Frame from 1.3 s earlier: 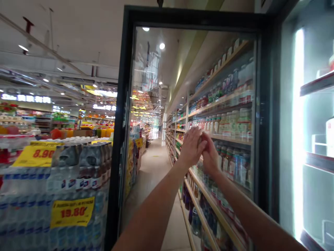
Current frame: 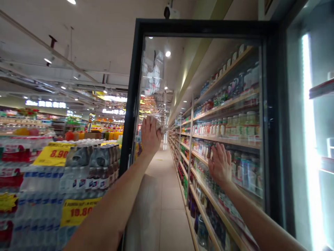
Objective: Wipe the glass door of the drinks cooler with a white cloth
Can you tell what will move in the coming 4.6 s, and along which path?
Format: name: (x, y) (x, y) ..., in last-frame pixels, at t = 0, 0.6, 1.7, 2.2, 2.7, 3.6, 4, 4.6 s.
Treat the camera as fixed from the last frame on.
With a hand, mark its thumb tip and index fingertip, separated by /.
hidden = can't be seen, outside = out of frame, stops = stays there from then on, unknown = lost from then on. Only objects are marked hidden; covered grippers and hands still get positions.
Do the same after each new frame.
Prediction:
white cloth: (154, 128) (188, 149) (198, 130) (191, 156) (200, 164) (237, 167) (236, 161) (195, 187)
left hand: (167, 133)/(164, 122) (182, 148)/(188, 137) (164, 160)/(159, 141) (169, 182)/(165, 165) (170, 192)/(165, 175) stops
right hand: (210, 159)/(213, 146) (210, 159)/(213, 146) (200, 144)/(197, 133) (193, 170)/(188, 158) (201, 179)/(197, 166) (232, 173)/(230, 167) (217, 174)/(220, 162) (200, 195)/(193, 185)

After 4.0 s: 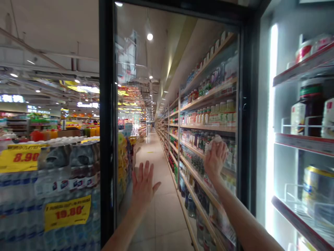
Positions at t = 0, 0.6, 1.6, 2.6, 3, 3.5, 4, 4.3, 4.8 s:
white cloth: (215, 145) (181, 172) (209, 159) (189, 113) (155, 133) (129, 117) (138, 123) (126, 144) (138, 158)
left hand: (158, 180)/(153, 166) (158, 180)/(153, 166) (157, 180)/(153, 166) (155, 181)/(153, 166) (159, 160)/(154, 146) (144, 122)/(138, 111) (147, 137)/(147, 124) (137, 157)/(140, 145) (146, 174)/(151, 163)
right hand: (200, 158)/(203, 147) (186, 178)/(180, 170) (204, 166)/(201, 156) (179, 125)/(177, 115) (154, 144)/(150, 131) (190, 140)/(188, 128) stops

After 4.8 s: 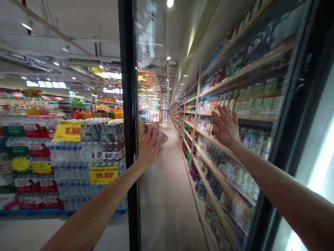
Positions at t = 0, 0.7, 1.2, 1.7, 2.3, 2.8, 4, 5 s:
white cloth: (157, 138) (169, 103) (183, 100) (204, 123) (160, 113) (178, 119) (187, 142) (257, 126)
left hand: (164, 154)/(169, 145) (177, 118)/(182, 105) (194, 115)/(197, 101) (199, 132)/(208, 123) (169, 127)/(172, 115) (186, 133)/(191, 120) (182, 146)/(191, 138) (176, 139)/(169, 119)
right hand: (213, 125)/(212, 112) (217, 123)/(218, 109) (221, 123)/(228, 107) (222, 124)/(227, 108) (219, 123)/(219, 110) (219, 124)/(221, 111) (218, 123)/(217, 112) (242, 129)/(244, 119)

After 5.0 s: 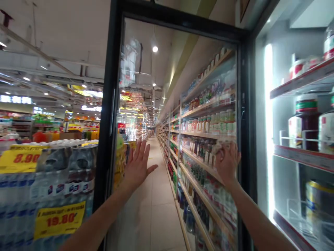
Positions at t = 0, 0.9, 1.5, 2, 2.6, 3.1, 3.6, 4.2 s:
white cloth: (222, 148) (198, 170) (215, 177) (231, 146) (191, 122) (155, 129) (138, 123) (128, 160)
left hand: (156, 163)/(149, 144) (157, 171)/(152, 154) unknown
right hand: (212, 150)/(212, 142) (196, 178)/(192, 167) (207, 182)/(206, 171) (221, 151)/(224, 142) (187, 133)/(184, 124) (163, 136)/(157, 128) (142, 129)/(135, 122) (134, 162)/(125, 156)

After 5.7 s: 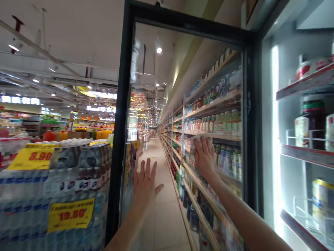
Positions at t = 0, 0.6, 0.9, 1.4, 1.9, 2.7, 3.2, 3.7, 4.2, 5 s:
white cloth: (200, 143) (206, 159) (223, 157) (239, 152) (238, 139) (201, 168) (199, 146) (181, 168) (178, 164) (163, 160)
left hand: (159, 182)/(156, 164) (171, 184)/(170, 165) (178, 187)/(176, 167) (176, 185)/(175, 166) (176, 184)/(174, 166) (177, 183)/(174, 164) (171, 187)/(173, 171) (184, 186)/(180, 169) (182, 161)/(183, 154) (165, 169)/(168, 158)
right hand: (196, 157)/(192, 147) (203, 173)/(198, 161) (219, 170)/(216, 158) (233, 166)/(233, 154) (233, 152)/(233, 140) (203, 176)/(195, 168) (197, 160)/(191, 151) (185, 181)/(178, 173) (202, 170)/(203, 160) unknown

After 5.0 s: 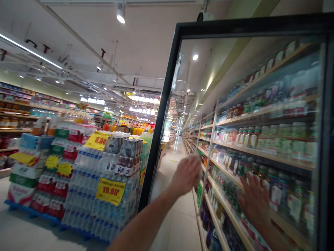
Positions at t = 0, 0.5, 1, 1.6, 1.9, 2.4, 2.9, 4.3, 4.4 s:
white cloth: (193, 167) (192, 205) (209, 204) (201, 142) (215, 166) (182, 144) (187, 167) (180, 147) (181, 151)
left hand: (194, 177)/(199, 166) (190, 203)/(199, 196) (207, 207)/(217, 199) (211, 159)/(214, 146) (214, 173)/(221, 162) (192, 162)/(193, 148) (188, 178)/(194, 166) (188, 166)/(191, 153) (188, 168)/(191, 155)

